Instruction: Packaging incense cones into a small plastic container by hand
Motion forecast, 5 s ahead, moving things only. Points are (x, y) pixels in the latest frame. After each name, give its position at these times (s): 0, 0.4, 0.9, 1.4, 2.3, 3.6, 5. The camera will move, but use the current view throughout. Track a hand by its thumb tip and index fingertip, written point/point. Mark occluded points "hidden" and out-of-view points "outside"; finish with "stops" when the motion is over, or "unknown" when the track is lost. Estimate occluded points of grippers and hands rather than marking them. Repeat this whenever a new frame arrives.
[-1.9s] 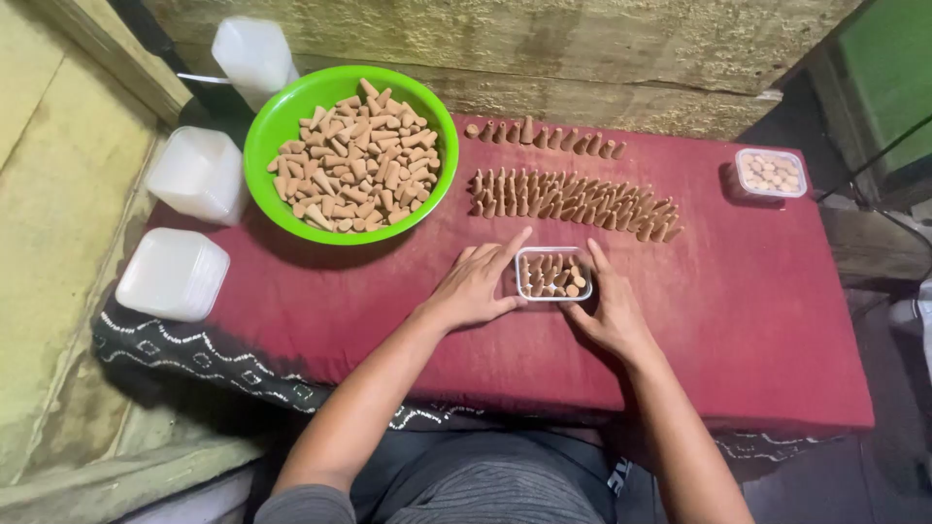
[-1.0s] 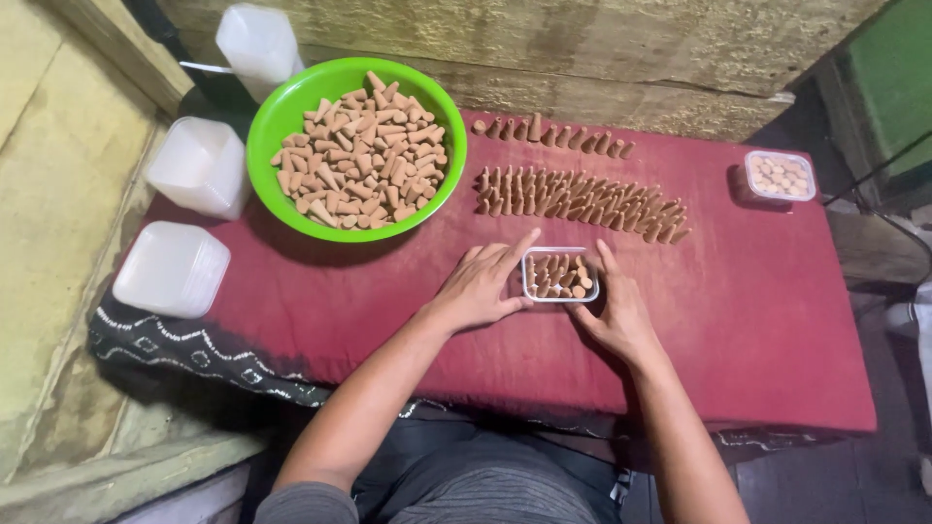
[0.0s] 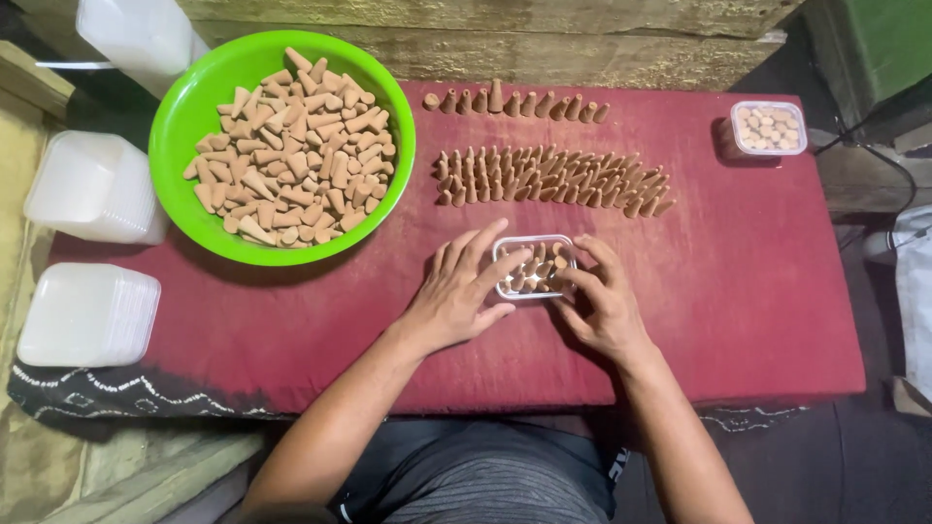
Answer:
tan incense cone: hidden hidden hidden hidden (574, 209) (523, 252) (525, 251)
tan incense cone: hidden hidden (457, 191) (450, 196) (472, 223) (508, 252) (511, 251)
tan incense cone: hidden hidden hidden hidden hidden (653, 192) (677, 201)
left hand: (506, 310)/(528, 251) (518, 316)/(536, 273) (446, 224)/(451, 203) (448, 212)/(444, 209) (475, 225)/(483, 217) (511, 259)/(512, 254) (462, 218)/(470, 184)
right hand: (555, 297)/(558, 272) (557, 299)/(560, 277) (619, 233)/(616, 228) (498, 206)/(498, 191) (582, 201)/(595, 191) (524, 263)/(531, 252) (679, 209)/(691, 192)

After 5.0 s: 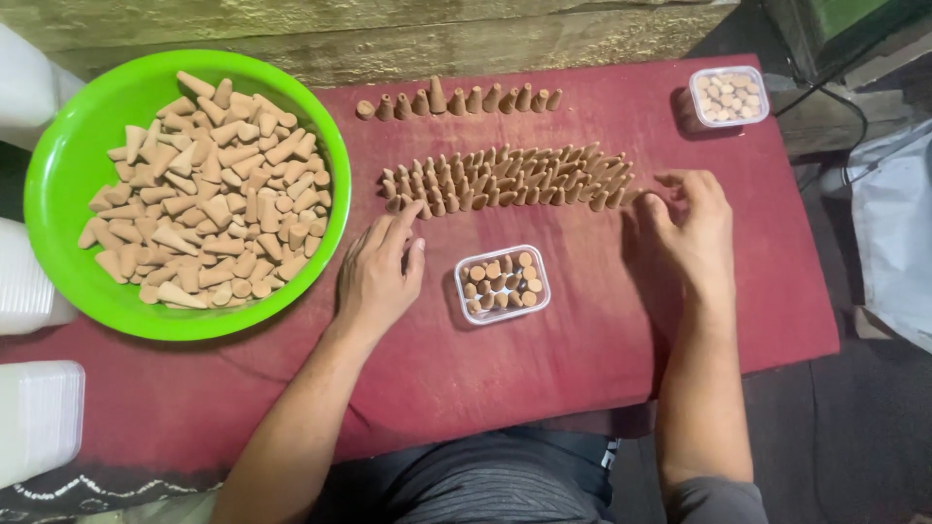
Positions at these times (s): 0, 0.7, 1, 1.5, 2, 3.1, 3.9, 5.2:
tan incense cone: (647, 195) (658, 195) (675, 187) (682, 184) (629, 172) (511, 266) stops
tan incense cone: hidden hidden hidden hidden (456, 210) (481, 235) (484, 282) (475, 289)
left hand: (420, 242)/(422, 204) (521, 245)/(515, 246) (607, 210)/(616, 195) (626, 208)/(623, 203) (451, 193)/(460, 175) (488, 248)/(493, 224) (484, 307)/(479, 294) (434, 219)/(450, 220)
right hand: (649, 200)/(659, 181) (668, 188)/(671, 182) (671, 188)/(675, 176) (678, 184)/(680, 172) (624, 172)/(624, 150) (506, 274)/(512, 266) (529, 240)/(524, 236) (604, 204)/(620, 196)

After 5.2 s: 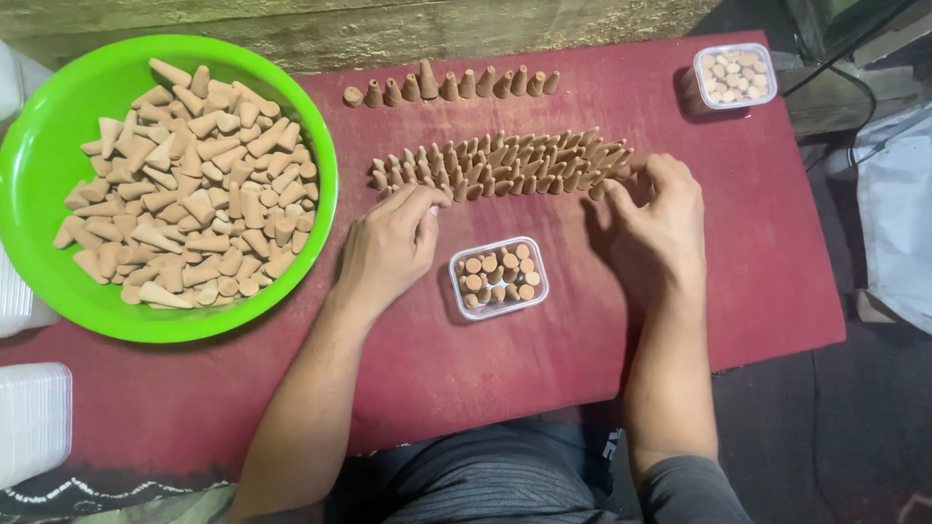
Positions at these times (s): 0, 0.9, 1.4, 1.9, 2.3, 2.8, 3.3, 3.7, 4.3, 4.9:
tan incense cone: (441, 199) (497, 251) (506, 275) (505, 276) stops
tan incense cone: (600, 188) (519, 247) (600, 179) (586, 186) (601, 177) (594, 181) (581, 189) (519, 232) (534, 267) (523, 275)
tan incense cone: hidden hidden hidden hidden hidden (421, 198) (426, 201) (495, 247) (500, 277) (498, 279)
left hand: (430, 209)/(447, 210) (508, 260)/(512, 238) (514, 289)/(504, 275) (507, 294)/(492, 286) (433, 204)/(439, 201) (421, 208)/(418, 189) (434, 224)/(424, 221) (499, 245)/(492, 240) (489, 286)/(490, 279) (487, 290)/(480, 283)
right hand: (607, 191)/(624, 182) (510, 261)/(516, 247) (596, 172)/(597, 170) (583, 181)/(583, 180) (598, 170)/(595, 170) (591, 173)/(590, 172) (575, 183)/(575, 181) (528, 245)/(528, 213) (530, 276)/(533, 265) (522, 286)/(518, 270)

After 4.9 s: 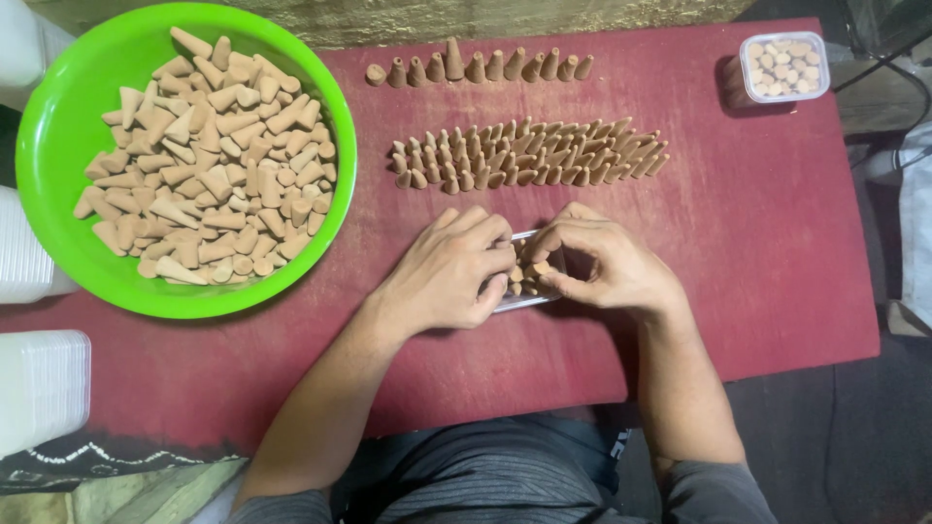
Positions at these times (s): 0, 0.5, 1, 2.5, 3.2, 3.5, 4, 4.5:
tan incense cone: hidden hidden hidden (658, 164) (658, 164) (657, 166) (669, 186) (636, 220)
left hand: (502, 283)/(495, 276) (502, 284)/(494, 276) (501, 282)/(493, 274) (505, 243)/(468, 260) (409, 217)/(413, 179) (413, 215)/(404, 169) (412, 195)/(402, 170) (456, 193)/(453, 170)
right hand: (539, 281)/(536, 264) (536, 278)/(536, 262) (532, 278)/(536, 265) (549, 235)/(566, 246) (677, 185)/(685, 168) (652, 173)/(667, 155) (678, 181)/(692, 172) (635, 227)/(645, 216)

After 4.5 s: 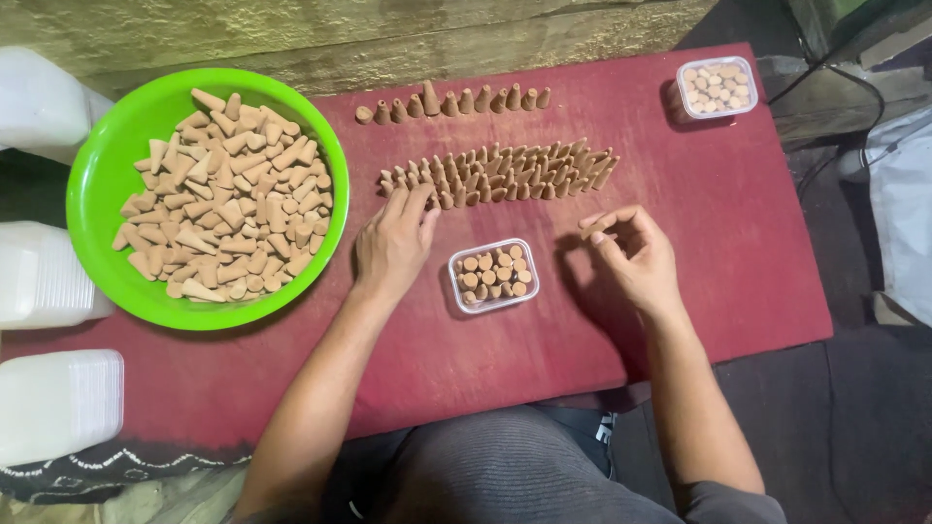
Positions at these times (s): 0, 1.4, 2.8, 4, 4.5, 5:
tan incense cone: (591, 229) (516, 284) (505, 294) stops
tan incense cone: (434, 202) (479, 294) stops
tan incense cone: hidden hidden hidden (604, 201) (607, 210) (532, 277)
tan incense cone: hidden hidden (430, 194) (445, 198) (446, 236) (448, 280)
left hand: (436, 214)/(432, 195) (484, 308)/(485, 298) (441, 274)/(453, 264) (445, 218)/(446, 209) (408, 252)/(423, 227) (455, 293)/(451, 276)
right hand: (592, 234)/(600, 224) (514, 299)/(513, 284) (574, 241)/(573, 237) (603, 203)/(615, 198) (603, 216)/(603, 203) (523, 290)/(528, 280)

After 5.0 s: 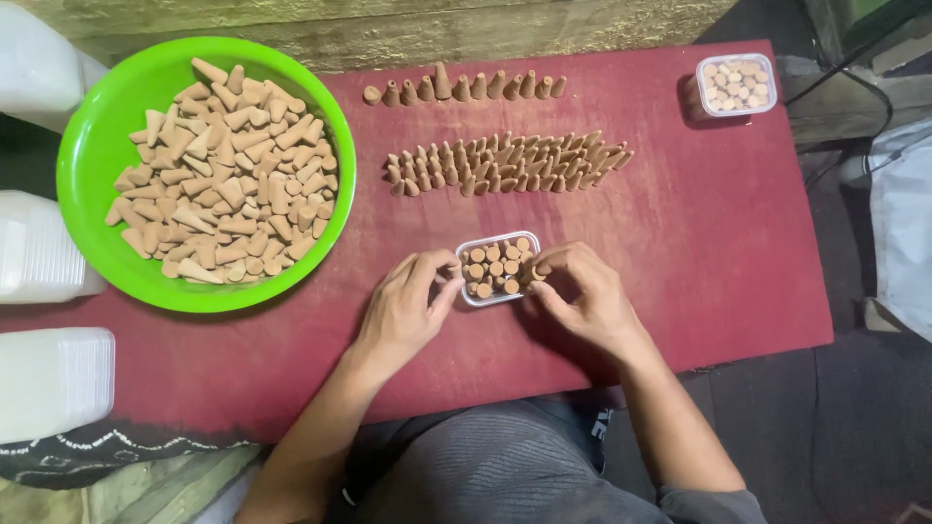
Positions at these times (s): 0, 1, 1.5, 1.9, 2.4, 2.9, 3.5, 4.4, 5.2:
tan incense cone: (540, 271) (525, 277) (520, 267) (482, 246) (472, 258) (480, 266) stops
tan incense cone: (453, 271) (469, 286) hidden hidden hidden hidden hidden (472, 273) (472, 273)
tan incense cone: hidden hidden hidden hidden hidden hidden (613, 149) (607, 138) (607, 124)
left hand: (459, 285)/(456, 267) (471, 288)/(473, 280) (466, 289)/(467, 266) (468, 291)/(467, 275) (466, 288)/(467, 261) (483, 312)/(486, 282) (485, 315)/(493, 285) (475, 296)/(491, 222) (468, 298)/(488, 223)
right hand: (530, 284)/(535, 274) (522, 289)/(524, 276) (513, 278)/(519, 265) (479, 256)/(484, 248) (489, 263)/(475, 266) (544, 280)/(525, 275) (534, 290)/(520, 281) (594, 131)/(599, 124) (608, 123)/(607, 124)

